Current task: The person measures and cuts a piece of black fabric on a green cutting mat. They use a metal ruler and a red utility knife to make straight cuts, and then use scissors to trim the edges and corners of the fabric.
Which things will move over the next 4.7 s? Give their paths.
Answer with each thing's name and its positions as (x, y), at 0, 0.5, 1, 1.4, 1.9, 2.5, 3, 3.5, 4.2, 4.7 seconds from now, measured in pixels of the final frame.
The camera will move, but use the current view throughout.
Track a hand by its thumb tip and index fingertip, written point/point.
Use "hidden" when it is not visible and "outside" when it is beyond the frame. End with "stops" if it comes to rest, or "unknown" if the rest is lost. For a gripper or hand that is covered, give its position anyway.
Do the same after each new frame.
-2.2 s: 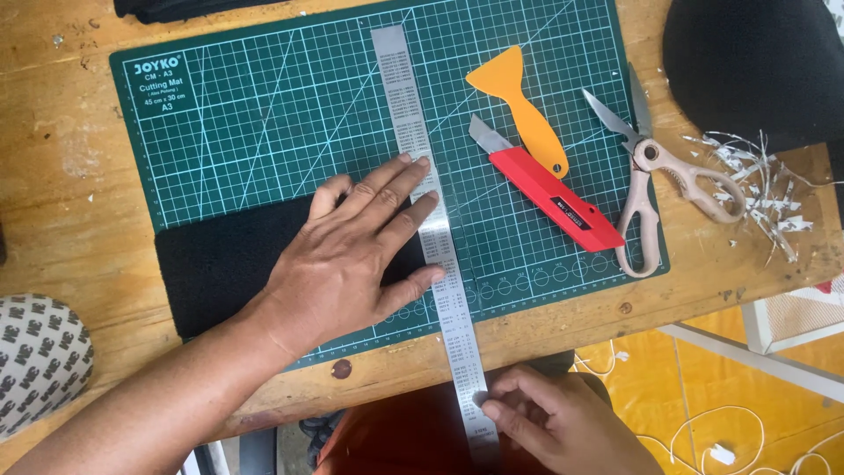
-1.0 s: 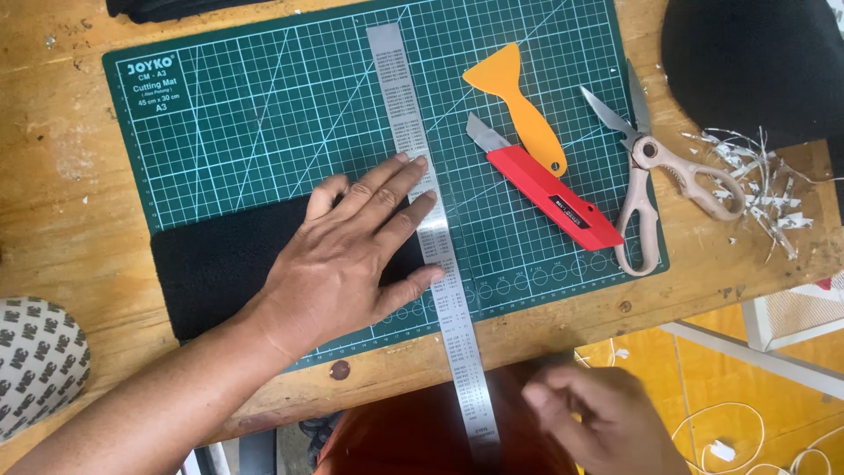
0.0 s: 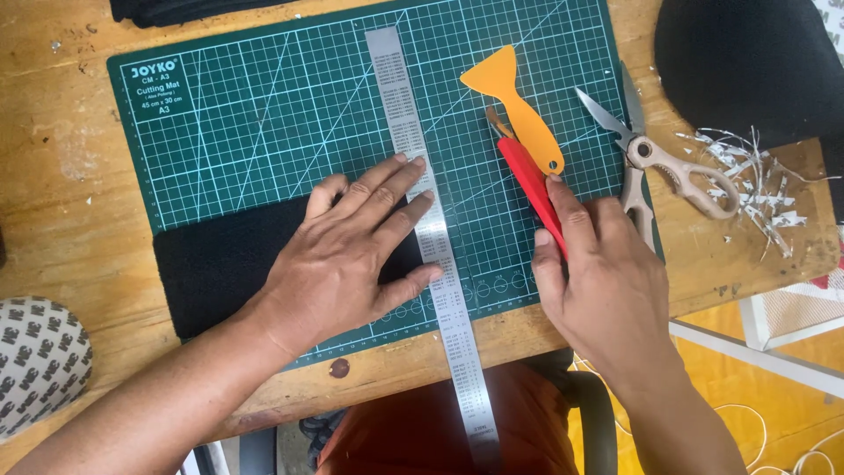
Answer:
metal ruler: (435, 245) (435, 245) (435, 245) (434, 246) (434, 248) (433, 248) (432, 245) (430, 244) (422, 256) (415, 263)
red utility knife: (533, 185) (530, 191) (518, 234) (478, 238) (469, 238) (452, 233) (460, 255) (467, 286) (559, 274) (503, 297)
left hand: (438, 275)/(426, 195) (438, 275)/(426, 196) (439, 275)/(427, 194) (438, 273)/(427, 196) (437, 275)/(428, 194) (437, 276)/(425, 197) (436, 274)/(425, 193) (434, 274)/(423, 196) (426, 275)/(413, 199) (421, 259)/(410, 188)
right hand: (545, 236)/(553, 181) (539, 244)/(544, 180) (525, 275)/(531, 217) (495, 288)/(495, 230) (483, 287)/(484, 228) (449, 297)/(458, 234) (459, 326)/(469, 260) (472, 365)/(482, 299) (554, 335)/(581, 272) (531, 349)/(531, 304)

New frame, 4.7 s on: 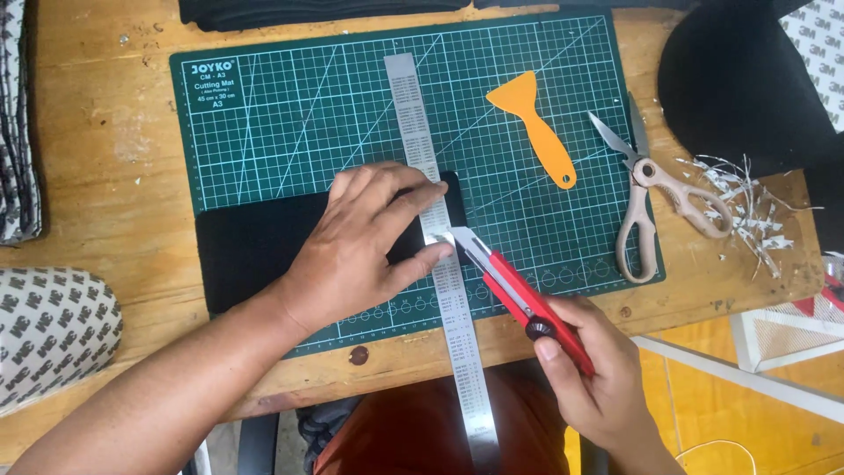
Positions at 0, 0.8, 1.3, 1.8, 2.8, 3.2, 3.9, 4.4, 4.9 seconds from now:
metal ruler: (443, 256) (442, 262) (442, 262) (442, 262) (441, 265) (484, 231) (490, 203) stops
red utility knife: (520, 296) (550, 215) stops
black rectangular fabric piece: (320, 243) (320, 243) (320, 243) (320, 243) (330, 243) (327, 241) (322, 247) (319, 272) (308, 281)
left hand: (448, 253)/(443, 188) (443, 257)/(443, 244) (461, 331)/(478, 328) (461, 348)/(492, 286) (411, 236)/(390, 172) (406, 230)/(391, 181) (431, 252)/(402, 192) (440, 269)/(401, 231) (427, 251)/(410, 228)
right hand: (543, 345)/(544, 304) (550, 254)/(581, 206) (455, 323)/(463, 299) (616, 264)/(618, 260) (443, 422)/(483, 327) (530, 358)/(546, 303) (487, 338)/(512, 287) (453, 299)/(483, 232) (620, 216)/(645, 176)

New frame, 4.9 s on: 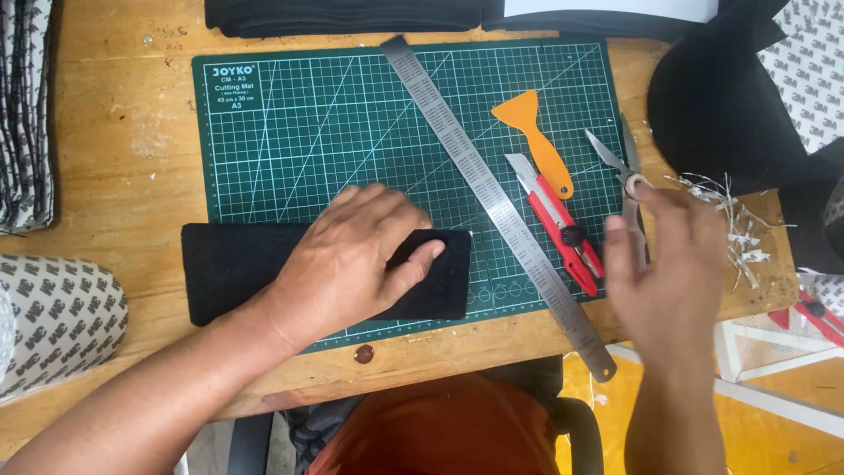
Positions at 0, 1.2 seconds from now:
left hand: (438, 250)/(422, 228) (433, 232)/(429, 210)
right hand: (615, 223)/(639, 187) (663, 245)/(665, 194)

